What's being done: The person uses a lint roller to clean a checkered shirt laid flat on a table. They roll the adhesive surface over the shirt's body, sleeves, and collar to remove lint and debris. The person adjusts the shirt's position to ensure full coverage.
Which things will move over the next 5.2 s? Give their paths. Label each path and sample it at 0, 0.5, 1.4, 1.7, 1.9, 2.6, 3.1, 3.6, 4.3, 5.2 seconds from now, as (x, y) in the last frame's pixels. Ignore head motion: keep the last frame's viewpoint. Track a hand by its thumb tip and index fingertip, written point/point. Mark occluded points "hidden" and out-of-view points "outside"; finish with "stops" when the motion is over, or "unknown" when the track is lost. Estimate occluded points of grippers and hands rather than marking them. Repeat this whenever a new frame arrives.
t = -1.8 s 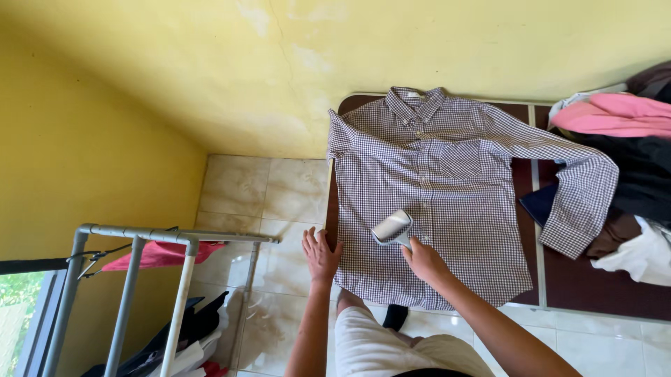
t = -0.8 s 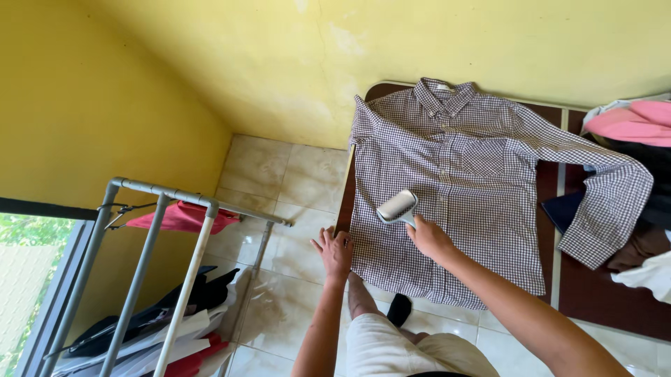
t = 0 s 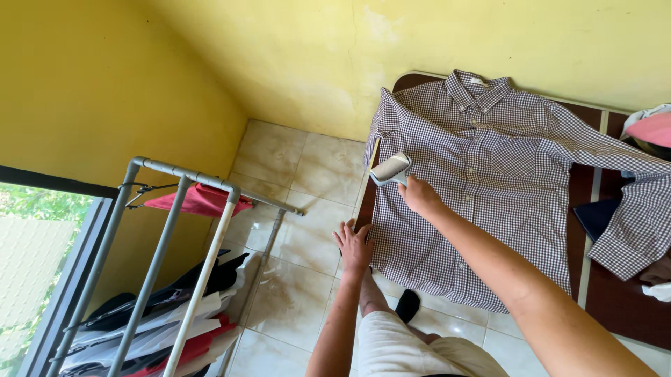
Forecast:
lint roller: (391, 170) (443, 254) (421, 176) (429, 244) (426, 224) (438, 178) (439, 189) (448, 150) (439, 218) (447, 223)
left hand: (373, 242)/(369, 224) (369, 245)/(367, 222) (373, 245)/(382, 225) (365, 237)/(378, 225) (366, 237)/(377, 224) (369, 240)/(375, 226) (368, 241)/(374, 225) (371, 242)/(375, 229) (373, 245)/(373, 231) (371, 246)/(371, 235)
right hand: (399, 182)/(410, 188) (450, 277)/(460, 280) (420, 191)/(425, 202) (428, 264)/(438, 272) (424, 243)/(432, 251) (435, 194)/(439, 206) (437, 203)/(440, 217) (445, 163)/(445, 180) (440, 236)/(450, 245) (456, 241)/(463, 242)

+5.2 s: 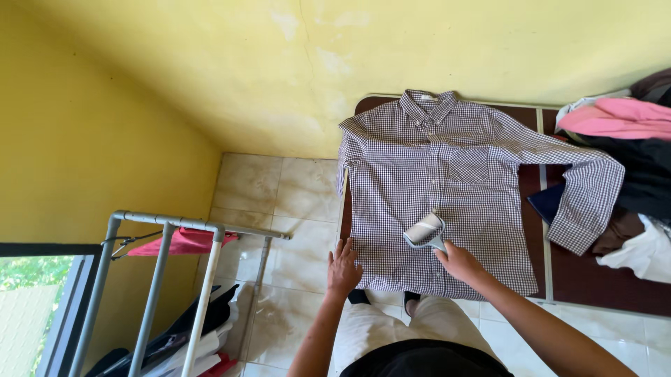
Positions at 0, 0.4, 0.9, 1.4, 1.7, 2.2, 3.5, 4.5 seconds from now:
lint roller: (425, 231) (401, 217) (360, 201) (413, 219) (354, 201) (414, 224) (397, 232) (388, 223)
left hand: (357, 267)/(356, 256) (366, 273)/(354, 251) (372, 275)/(358, 257) (373, 273)/(354, 255) (372, 273)/(353, 254) (366, 273)/(350, 258) (345, 273)/(345, 269) (348, 260)/(349, 249)
right hand: (435, 248)/(443, 248) (418, 228)/(427, 232) (374, 209)/(386, 213) (430, 228)/(444, 229) (367, 208)/(380, 203) (433, 230)/(446, 229) (411, 242)/(426, 242) (399, 234)/(414, 238)

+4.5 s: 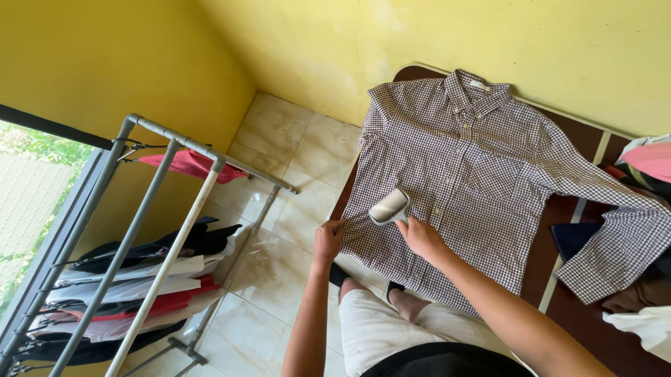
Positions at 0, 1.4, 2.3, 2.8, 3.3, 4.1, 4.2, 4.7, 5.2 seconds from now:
lint roller: (390, 207) (480, 188) (415, 241) (415, 188) (419, 240) (413, 184) (414, 192) (423, 219) (396, 168)
checkered button-up shirt: (446, 192) (467, 172) (452, 180) stops
left hand: (338, 230)/(343, 220) (405, 191)/(400, 167) (370, 221)/(367, 197) (366, 228)/(358, 199) (365, 233)/(358, 200) (360, 248)/(366, 228) (359, 247)/(366, 228) (362, 251)/(366, 229) (356, 253)/(365, 229)
right hand: (398, 222)/(411, 232) (470, 215)/(485, 205) (415, 258)/(423, 260) (415, 196)/(416, 205) (420, 253)/(424, 262) (414, 192)/(416, 205) (414, 202)/(419, 216) (427, 237)/(432, 238) (398, 179)/(403, 184)

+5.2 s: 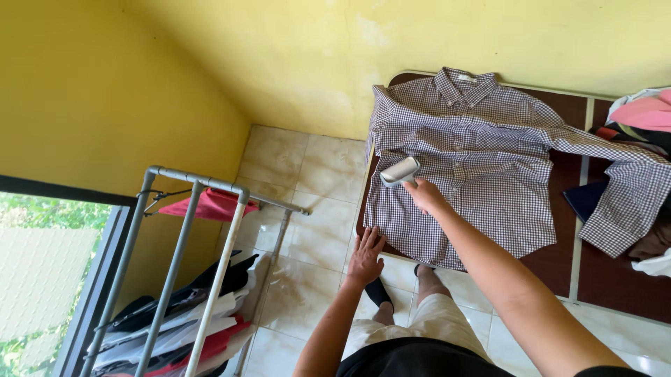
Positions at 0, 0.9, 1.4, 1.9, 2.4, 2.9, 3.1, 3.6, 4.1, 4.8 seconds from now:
lint roller: (401, 172) (382, 182) (430, 208) (369, 192) (395, 222) (397, 222) (426, 236) (443, 232) (413, 232) (417, 237)
left hand: (380, 260)/(384, 236) (382, 257)/(378, 231) (382, 256)/(376, 229) (383, 254)/(374, 231) (366, 255)/(353, 243) (361, 243)/(355, 236) (386, 238)/(386, 229) (400, 243)/(401, 229) (371, 234)/(368, 209) (361, 234)/(366, 202)
right hand: (405, 182)/(410, 185) (393, 192)/(402, 191) (447, 218)/(457, 220) (384, 198)/(397, 202) (413, 229)/(424, 230) (413, 229)/(423, 230) (447, 245)/(453, 245) (459, 247)/(464, 249) (426, 244)/(433, 246) (429, 250)/(441, 253)

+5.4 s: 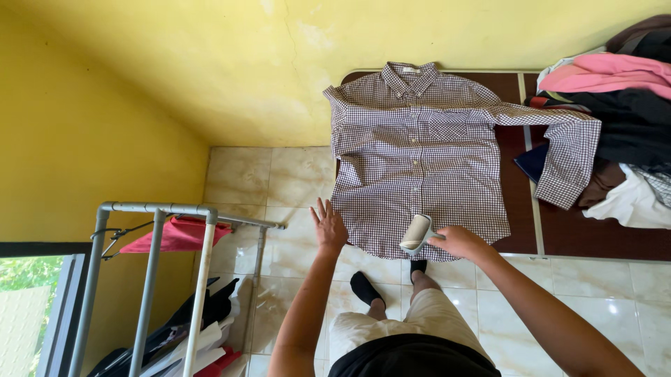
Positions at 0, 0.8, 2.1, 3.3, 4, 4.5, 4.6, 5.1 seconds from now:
lint roller: (417, 234) (380, 191) (485, 95) (598, 132) (461, 152) stops
checkered button-up shirt: (417, 164) (411, 167) (420, 164) (481, 176) (476, 180) (471, 176) (472, 175) (480, 177)
left hand: (339, 223)/(334, 213) (384, 249)/(356, 226) (414, 177)/(391, 165) (474, 216)/(453, 190) (370, 148)/(355, 133) (343, 107)/(345, 97) (341, 105)/(345, 99) (339, 100)/(341, 103)
right hand: (425, 240)/(435, 238) (385, 202)/(394, 209) (503, 113)/(504, 105) (624, 152)/(626, 150) (478, 172)/(480, 153) stops

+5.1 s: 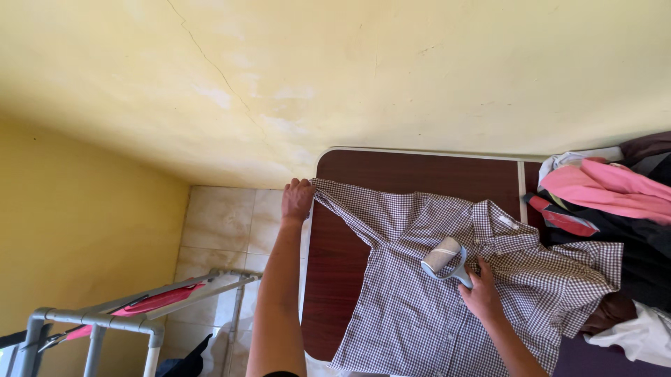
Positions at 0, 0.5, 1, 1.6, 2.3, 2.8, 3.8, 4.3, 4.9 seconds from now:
lint roller: (445, 259) (444, 254) (446, 253) (447, 253) (449, 256) (347, 215) (344, 198) (414, 253) (405, 242)
left hand: (309, 191)/(312, 193) (287, 233)/(291, 233) (331, 250)/(333, 240) (360, 245)/(363, 242) (335, 257)/(335, 255) (317, 262)/(319, 253) (308, 256)/(305, 250) (388, 304)/(377, 278) (377, 259)/(370, 237)
right hand: (457, 283)/(463, 261) (459, 280)/(464, 259) (461, 280)/(466, 259) (461, 280)/(467, 261) (466, 279)/(468, 261) (370, 234)/(371, 230) (359, 219)/(365, 214) (431, 274)/(438, 264) (416, 255)/(424, 252)

